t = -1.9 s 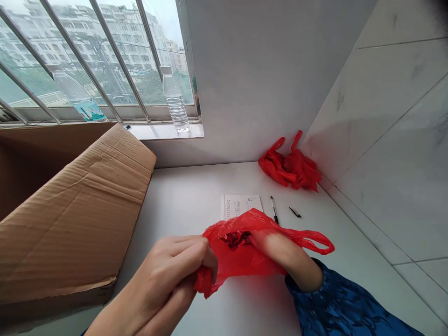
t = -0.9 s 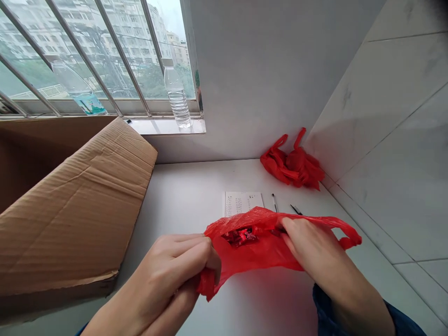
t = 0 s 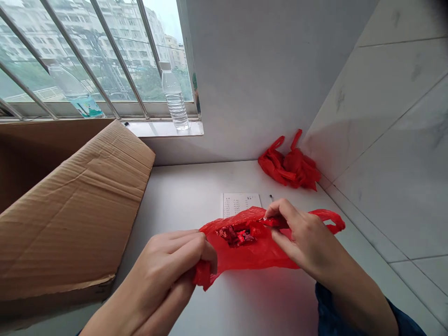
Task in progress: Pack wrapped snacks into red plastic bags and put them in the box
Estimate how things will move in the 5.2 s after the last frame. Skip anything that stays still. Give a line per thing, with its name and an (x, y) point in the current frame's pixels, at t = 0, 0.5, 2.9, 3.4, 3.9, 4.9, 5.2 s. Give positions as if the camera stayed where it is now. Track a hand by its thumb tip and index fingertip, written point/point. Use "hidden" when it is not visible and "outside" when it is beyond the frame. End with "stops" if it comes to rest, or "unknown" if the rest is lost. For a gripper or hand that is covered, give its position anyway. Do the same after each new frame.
red plastic bag: (249, 247) (256, 243) (253, 245) (251, 248) (245, 243) (257, 245) (255, 246)
shiny red snack packet: (274, 222) (239, 222) hidden hidden hidden hidden hidden
red and gold snack packet: hidden hidden hidden hidden (245, 233) (237, 224) (235, 231)
left hand: (194, 261)/(203, 284) (226, 230)/(222, 245) (206, 245)/(228, 245) (213, 262)/(236, 256) (211, 246)/(226, 243) (227, 225)/(220, 238) (227, 226)/(218, 243)
right hand: (278, 227)/(269, 222) (233, 236)/(242, 222) unknown

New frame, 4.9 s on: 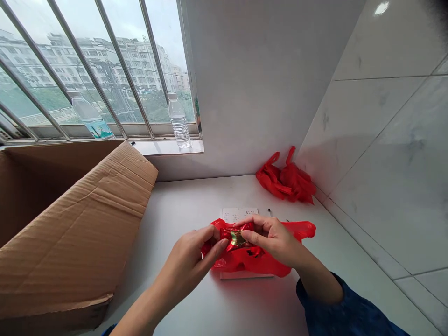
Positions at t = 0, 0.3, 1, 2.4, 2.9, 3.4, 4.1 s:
red plastic bag: (255, 259) (253, 259) (262, 265) (245, 270) (245, 263) (244, 260) (257, 243)
dark red printed snack packet: hidden hidden hidden hidden hidden (247, 248) (234, 243)
left hand: (227, 239)/(221, 252) (227, 240)/(219, 257) (232, 243)/(225, 260) (211, 266)/(231, 281) (217, 270)/(231, 283) (220, 262)/(228, 272) (226, 239)/(219, 262)
right hand: (241, 233)/(233, 230) (238, 242)/(231, 239) (241, 229)/(232, 226) (249, 247)/(244, 256) unknown

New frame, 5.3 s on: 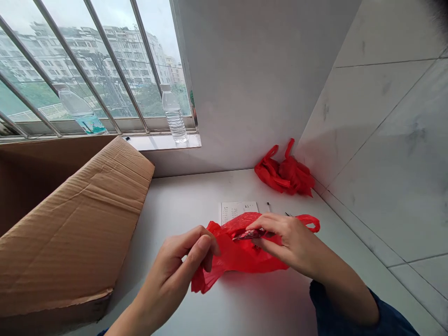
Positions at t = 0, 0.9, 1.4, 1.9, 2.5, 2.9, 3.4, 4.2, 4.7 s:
red plastic bag: (244, 252) (250, 252) (245, 256) (264, 251) (261, 259) (262, 257) (252, 250) (244, 225) (247, 223)
left hand: (210, 236)/(213, 266) (208, 295)/(203, 243) (184, 289)/(161, 304) (186, 232)/(183, 219) (259, 185)/(254, 191) (256, 218)/(245, 181) (241, 202)/(248, 190) (206, 194)/(206, 192) (240, 217)/(236, 209)
right hand: (257, 240)/(248, 244) (312, 222)/(315, 204) (308, 208)/(307, 209) (315, 216)/(321, 226) (256, 208)/(253, 179) (264, 192)/(243, 197) (260, 208)/(256, 219) (286, 220)/(291, 226) (271, 208)/(262, 216)

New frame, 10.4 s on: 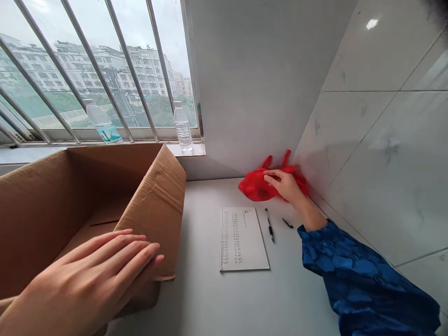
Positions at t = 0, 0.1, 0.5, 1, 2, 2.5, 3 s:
red plastic bag: (258, 187) (250, 189) (239, 226) (239, 223) (248, 232) stops
right hand: (265, 176)/(263, 174) (260, 182)/(257, 178) (265, 229)/(262, 233) (244, 235)/(247, 234) (260, 232)/(263, 234) (263, 226)/(261, 229) (255, 228)/(255, 222)

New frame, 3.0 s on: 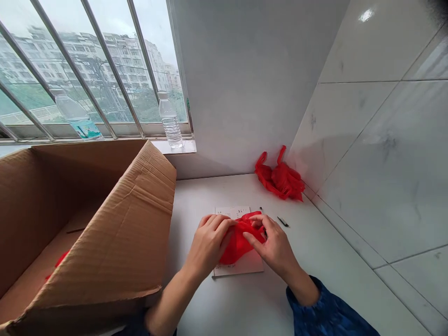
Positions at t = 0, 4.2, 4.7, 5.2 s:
left hand: (231, 229)/(238, 225) (204, 263)/(215, 270) stops

